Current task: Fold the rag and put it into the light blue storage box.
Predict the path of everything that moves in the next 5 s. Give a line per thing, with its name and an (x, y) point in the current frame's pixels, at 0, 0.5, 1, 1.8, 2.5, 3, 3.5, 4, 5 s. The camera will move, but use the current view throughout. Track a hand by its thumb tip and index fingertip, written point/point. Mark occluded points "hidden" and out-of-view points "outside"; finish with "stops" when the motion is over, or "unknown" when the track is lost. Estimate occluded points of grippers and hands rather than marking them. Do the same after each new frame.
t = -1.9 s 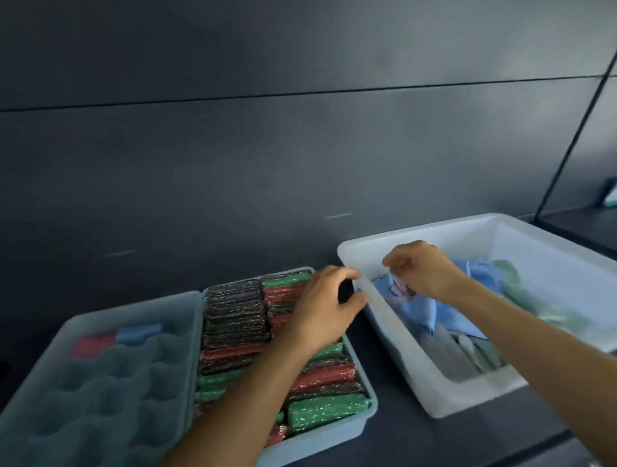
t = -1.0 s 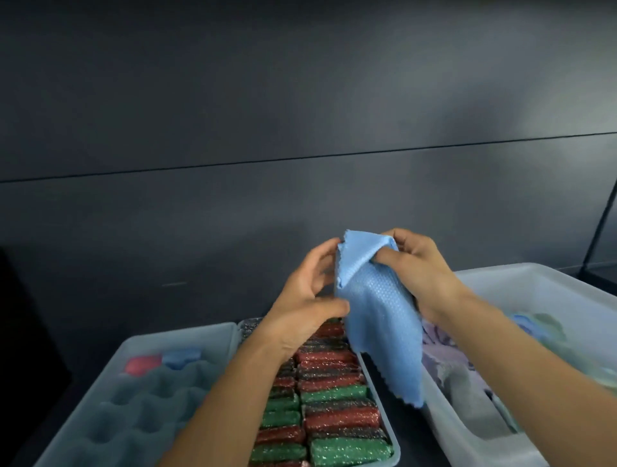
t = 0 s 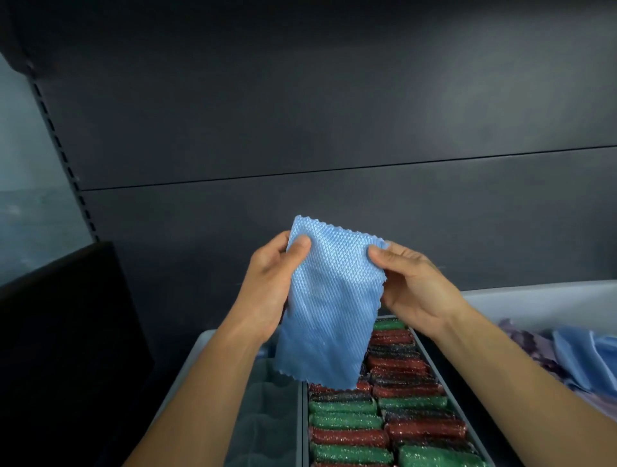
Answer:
blue rag: (330, 301) (349, 287) (357, 288) (373, 297) (368, 300) (349, 334) (350, 339) (341, 333) (281, 321)
left hand: (309, 239)/(322, 243) (329, 210)/(346, 213) (348, 219)/(353, 218) (378, 281)/(391, 279) (369, 309)/(388, 317) (310, 286)/(359, 303) (331, 312)/(351, 315) (331, 302)/(330, 303) (269, 317)/(273, 305)
right hand: (368, 251)/(349, 249) (358, 212)/(355, 211) (348, 218)/(350, 214) (365, 185)/(378, 199) (361, 201)/(374, 214) (350, 319)/(360, 308) (367, 334)/(337, 316) (333, 313)/(327, 305) (289, 321)/(277, 306)

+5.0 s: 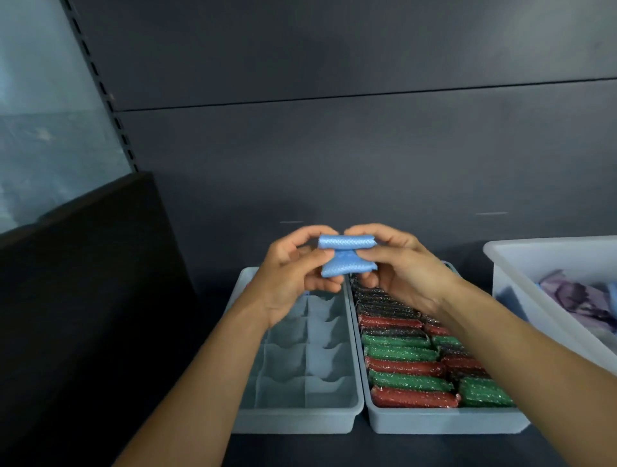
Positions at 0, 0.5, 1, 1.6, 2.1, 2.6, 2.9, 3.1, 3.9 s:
blue rag: (347, 255) (321, 267) (318, 292) (319, 290) (325, 292) stops
left hand: (331, 252)/(337, 240) (310, 276)/(315, 260) (303, 285)/(307, 274) (296, 287)/(295, 273) (556, 301)/(530, 273) (570, 302)/(545, 274) (557, 210)/(533, 215) (503, 196)/(513, 203) (425, 173)/(431, 165)
right hand: (356, 256)/(345, 239) (328, 267)/(320, 255) (324, 281)/(322, 271) (330, 283)/(317, 273) (557, 277)/(546, 276) (559, 273)/(562, 282) (566, 205)/(597, 214) (548, 192)/(563, 208) (434, 195)/(419, 178)

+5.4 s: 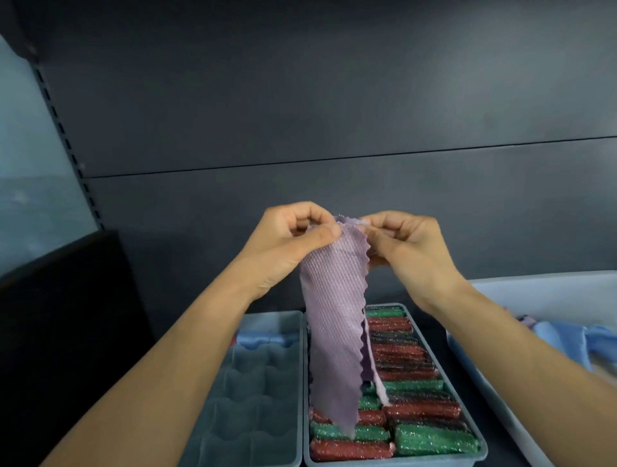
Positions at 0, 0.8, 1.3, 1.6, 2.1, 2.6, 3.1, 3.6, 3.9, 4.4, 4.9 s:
lilac rag: (336, 318) (344, 315) (371, 278) (373, 274) (338, 286) (342, 267) (341, 287) (338, 273) (336, 265) (340, 279) (340, 268)
left hand: (339, 232)/(336, 236) (357, 226)/(347, 232) (334, 222)/(308, 223) (351, 241)/(349, 234) (352, 207)/(344, 212) (299, 306)/(298, 293) (267, 287)/(272, 262) (267, 267)/(271, 269) (262, 261)/(266, 267) (307, 257)/(303, 253) (319, 252)/(318, 242)
right hand: (356, 228)/(351, 230) (370, 219)/(353, 224) (381, 187)/(396, 192) (388, 173)/(395, 182) (346, 229)/(344, 219) (395, 187)/(392, 194) (409, 265)/(395, 245) (409, 247)/(403, 258) (407, 239)/(402, 249) (366, 233)/(376, 254) (344, 251)/(344, 248)

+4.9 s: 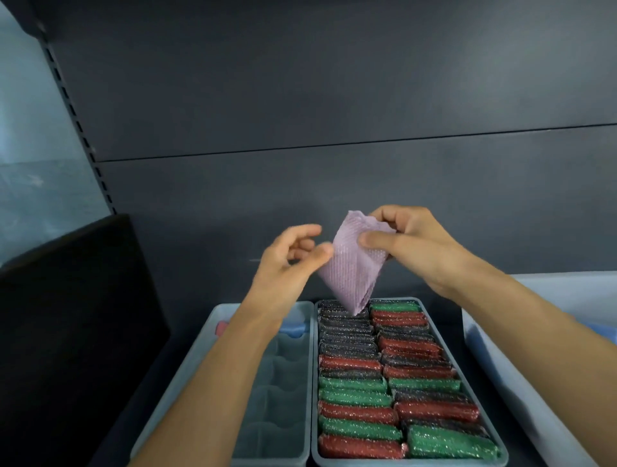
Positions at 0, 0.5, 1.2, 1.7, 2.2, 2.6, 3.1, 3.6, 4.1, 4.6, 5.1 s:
lilac rag: (355, 260) (355, 265) (325, 295) (293, 298) (244, 318) (223, 329) (222, 351) stops
left hand: (332, 243)/(331, 232) (341, 271)/(333, 260) (295, 271)/(311, 267) (276, 290)/(283, 294) (218, 311)/(228, 311) (207, 336)/(216, 315) (200, 354)/(213, 323) (197, 356)/(206, 329) (412, 337)/(396, 309) (573, 386)/(532, 343) (539, 272)/(524, 282)
right hand: (359, 242)/(359, 239) (351, 246)/(347, 234) (333, 273)/(324, 272) (304, 276)/(290, 282) (255, 304)/(239, 311) (206, 338)/(224, 329) (225, 346)/(233, 336) (220, 353)/(223, 350) (422, 319)/(412, 306) (560, 373)/(584, 378) (554, 226)/(566, 229)

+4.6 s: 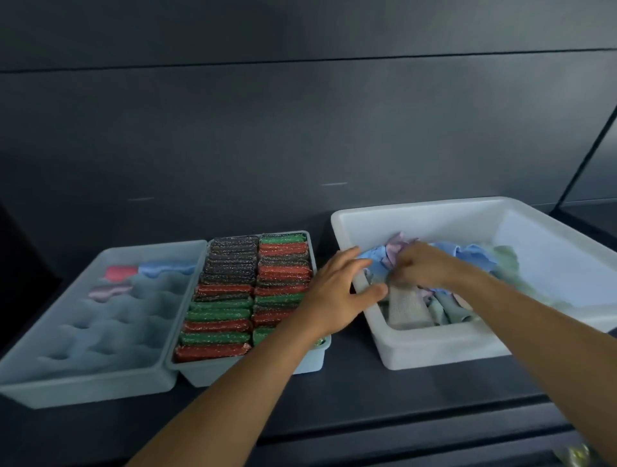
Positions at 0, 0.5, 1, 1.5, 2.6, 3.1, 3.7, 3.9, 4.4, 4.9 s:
gray rag: (408, 306) (365, 222) (253, 205) (209, 218) (209, 202) (202, 194) (204, 258) (199, 238) (185, 212) (175, 229)
left hand: (384, 285)/(371, 257) (331, 185)/(323, 195) (196, 265)/(205, 255) (105, 206)/(97, 190) (102, 207)/(102, 197) (103, 215)/(109, 213) (140, 216)/(143, 223) (191, 203)/(188, 208) (182, 202)/(174, 182) (186, 266)/(204, 248)
right hand: (393, 279)/(407, 281) (335, 140)/(343, 143) (280, 82)/(285, 100) (287, 158)/(271, 149) (300, 172)/(294, 163) (285, 176)/(282, 171) (259, 198)/(271, 203) (194, 189)/(209, 201) (189, 191)/(190, 181) (174, 187)/(175, 176)

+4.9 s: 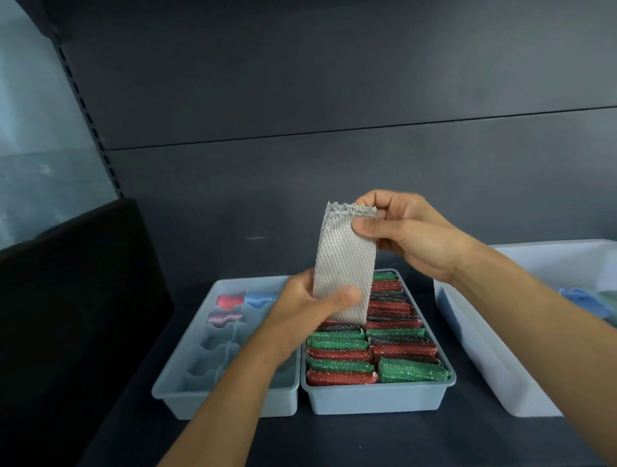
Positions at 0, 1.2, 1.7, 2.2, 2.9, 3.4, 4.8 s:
gray rag: (345, 262) (298, 278) (252, 291) (236, 273) (246, 315) (243, 315) (263, 316)
left hand: (360, 293)/(354, 279) (298, 276)/(306, 268) (245, 291)/(246, 284) (231, 279)/(236, 260) (223, 321)/(231, 304) (224, 320)/(229, 309) (508, 321)/(505, 306)
right hand: (352, 229)/(351, 220) (320, 259)/(296, 262) (268, 289)/(251, 280) (246, 279)/(245, 259) (253, 314)/(255, 305) (246, 320)/(254, 318) (549, 335)/(544, 331)

